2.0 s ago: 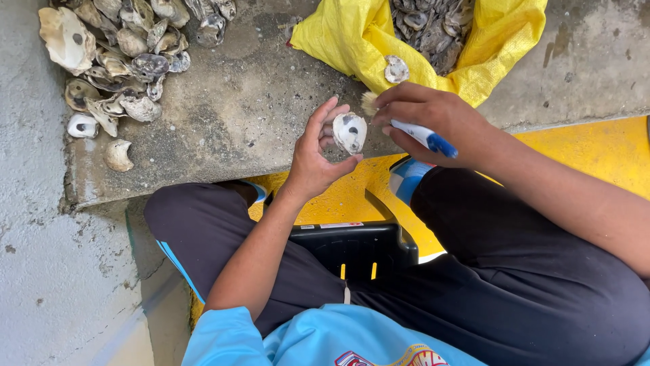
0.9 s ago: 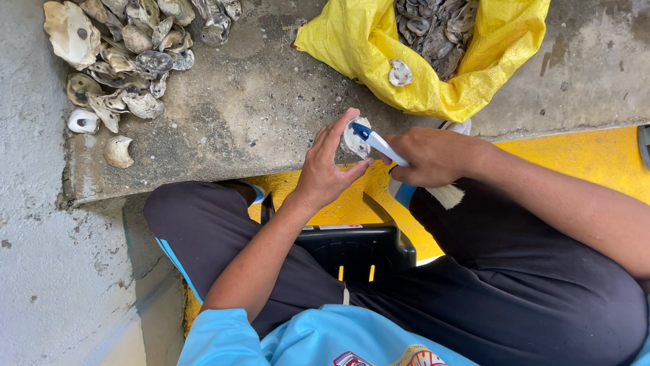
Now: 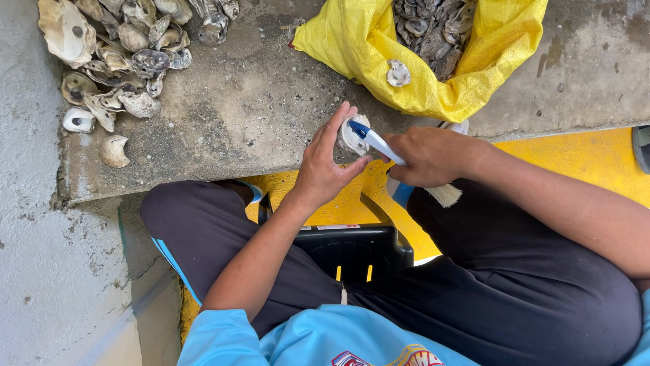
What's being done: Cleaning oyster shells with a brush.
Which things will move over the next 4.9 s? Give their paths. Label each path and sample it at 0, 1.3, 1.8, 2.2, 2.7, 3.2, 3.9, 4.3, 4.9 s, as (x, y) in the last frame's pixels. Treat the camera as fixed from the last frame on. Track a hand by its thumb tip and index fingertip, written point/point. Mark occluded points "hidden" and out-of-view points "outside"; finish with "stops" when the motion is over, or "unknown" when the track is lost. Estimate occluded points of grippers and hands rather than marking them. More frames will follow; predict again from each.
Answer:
small white oyster shell: (354, 135) (356, 135) (355, 133) (356, 133) (353, 131) (353, 124) (340, 124) (348, 133) (341, 131)
paintbrush with white and blue handle: (405, 164) (407, 162) (411, 163) (403, 165) (403, 163) (397, 167) (403, 118) (388, 123) (384, 131)
left hand: (370, 162)/(345, 103) (372, 161)/(350, 107) (369, 160)/(348, 106) (375, 160)/(351, 107) (371, 155)/(342, 102) (366, 150)/(346, 112) (362, 148)/(324, 97) (370, 155)/(332, 100) (362, 149)/(321, 96)
right hand: (394, 175)/(388, 160) (396, 177)/(390, 163) (401, 176)/(397, 163) (390, 175)/(383, 159) (390, 175)/(394, 165) (379, 177)/(378, 172) (384, 137)/(386, 127) (384, 141)/(368, 141) (384, 140)/(369, 140)

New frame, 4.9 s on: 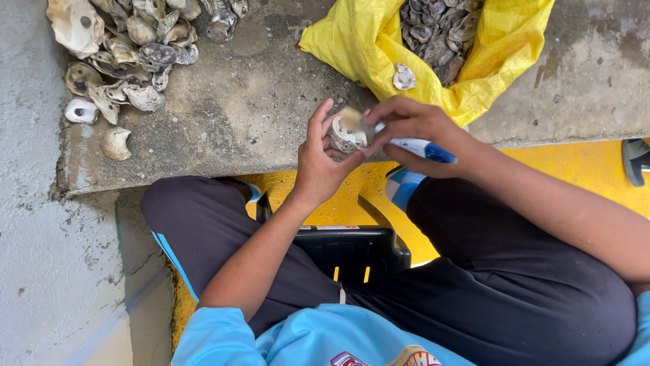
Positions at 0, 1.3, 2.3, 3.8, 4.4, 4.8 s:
paintbrush with white and blue handle: (391, 136) (405, 164) (403, 165) (397, 167) (409, 131) (408, 132)
left hand: (367, 153)/(329, 100) (371, 165)/(344, 111) (368, 160)/(340, 109) (367, 156)/(335, 107) (368, 157)/(331, 102) (367, 156)/(326, 99)
right hand: (390, 145)/(377, 144) (393, 173)/(390, 161) (391, 174)/(392, 167) (382, 172)/(384, 169) (388, 141)/(393, 131) (397, 147)/(389, 138)

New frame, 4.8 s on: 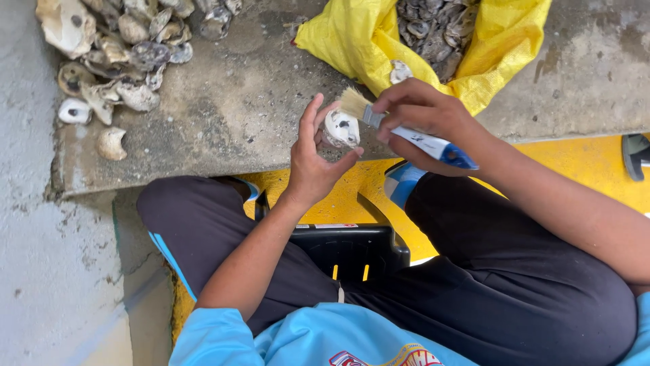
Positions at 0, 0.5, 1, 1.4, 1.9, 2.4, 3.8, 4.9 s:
paintbrush with white and blue handle: (400, 128) (387, 146) (395, 120) (399, 125) (389, 137) (408, 115) (395, 151) (405, 126)
left hand: (360, 153)/(317, 97) (365, 156)/(324, 100) (358, 152)/(319, 103) (359, 156)/(323, 101) (359, 157)/(328, 101) (357, 158)/(335, 110) (348, 151)/(324, 123) (348, 157)/(333, 103)
right hand: (389, 143)/(381, 135) (380, 159)/(376, 154) (388, 140)/(380, 136) (383, 131)/(383, 124) (380, 157)/(381, 152) (392, 125)/(394, 121) (388, 161)/(381, 156) (386, 136)/(381, 128)

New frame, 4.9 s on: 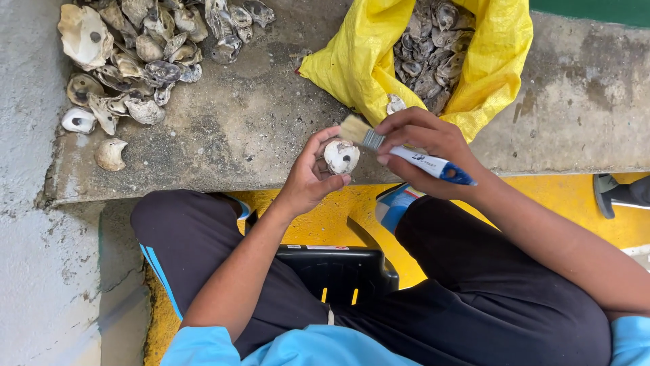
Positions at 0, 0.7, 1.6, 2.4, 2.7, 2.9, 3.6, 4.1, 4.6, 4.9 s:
small white oyster shell: (341, 157) (335, 152) (329, 145) (330, 144) (327, 146) (323, 148) (322, 150) (326, 156) (331, 159) (332, 155)
paintbrush with white and blue handle: (403, 153) (418, 149) (403, 133) (394, 140) (397, 135) (385, 130) (402, 136) (413, 127) (397, 140) (408, 140)
left hand: (348, 178)/(335, 127) (317, 144)/(339, 131) (313, 140)/(332, 126) (307, 141)/(331, 126) (303, 139)/(332, 128) (300, 140)/(334, 130) (339, 160)/(327, 122) (331, 168)/(342, 129) (336, 173)/(340, 142) (343, 171)/(344, 137)
right hand: (385, 160)/(381, 153) (392, 159)/(400, 146) (383, 138)/(386, 122) (370, 150)/(372, 137) (373, 136)/(381, 121) (365, 150)/(369, 134) (380, 147)/(384, 131) (390, 134)/(394, 121) (380, 159)/(377, 146) (394, 149)/(392, 139)

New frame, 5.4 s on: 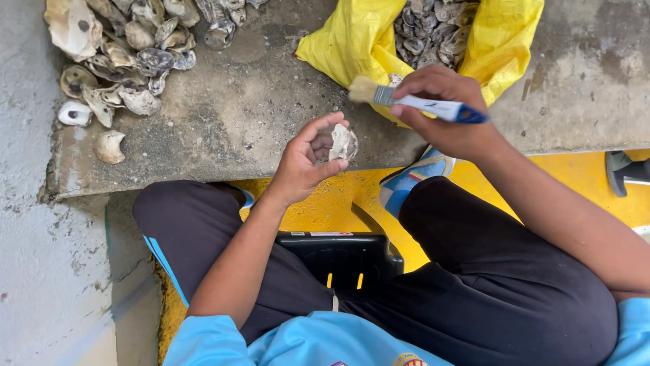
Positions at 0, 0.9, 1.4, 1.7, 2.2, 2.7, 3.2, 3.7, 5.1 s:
small white oyster shell: (343, 143) (326, 140) (332, 142) (331, 143) (324, 139) (324, 140) (330, 140) (327, 141) (317, 140)
paintbrush with white and blue handle: (411, 102) (391, 126) (406, 108) (399, 109) (397, 126) (404, 119) (402, 137) (388, 129) (400, 104)
left hand: (346, 165)/(340, 118) (344, 159)/(328, 105) (341, 155)/(329, 104) (339, 155)/(327, 103) (336, 150)/(325, 103) (340, 144)/(327, 111) (338, 161)/(331, 115) (329, 167)/(328, 111) (338, 154)/(336, 108)
right hand: (392, 114)/(392, 99) (375, 149)/(373, 132) (382, 115)/(389, 103) (374, 131)/(378, 118) (377, 136)/(382, 122) (380, 130)/(385, 116) (385, 150)/(383, 138) (375, 148)/(373, 135) (388, 131)/(383, 78)

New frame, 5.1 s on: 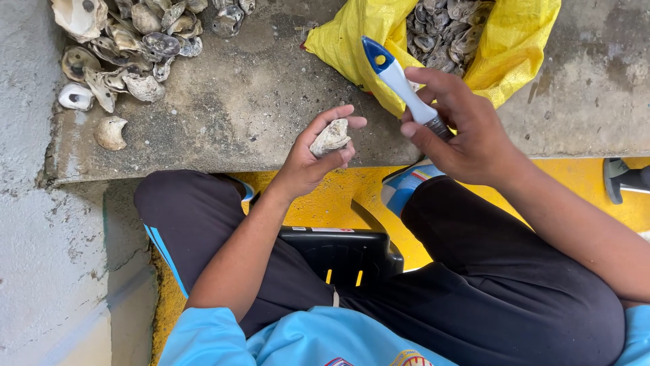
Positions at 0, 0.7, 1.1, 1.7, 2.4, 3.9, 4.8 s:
small white oyster shell: (330, 138) (337, 146) (339, 142) (344, 146) (342, 142) (334, 138) (323, 137)
paintbrush with white and blue handle: (418, 107) (400, 103) (427, 108) (408, 125) (434, 107) (412, 123) (394, 136)
left hand: (350, 155)/(351, 107) (355, 160)/(352, 113) (354, 159)/(346, 111) (362, 157)/(349, 122) (358, 159)/(346, 118) (337, 153)/(342, 111) (342, 150)/(338, 119)
right hand: (404, 133)/(404, 79) (402, 135)/(387, 92) (417, 135)/(412, 106) (392, 137)/(389, 129) (410, 130)/(408, 115) (408, 140)/(394, 117) (386, 145)/(374, 124)

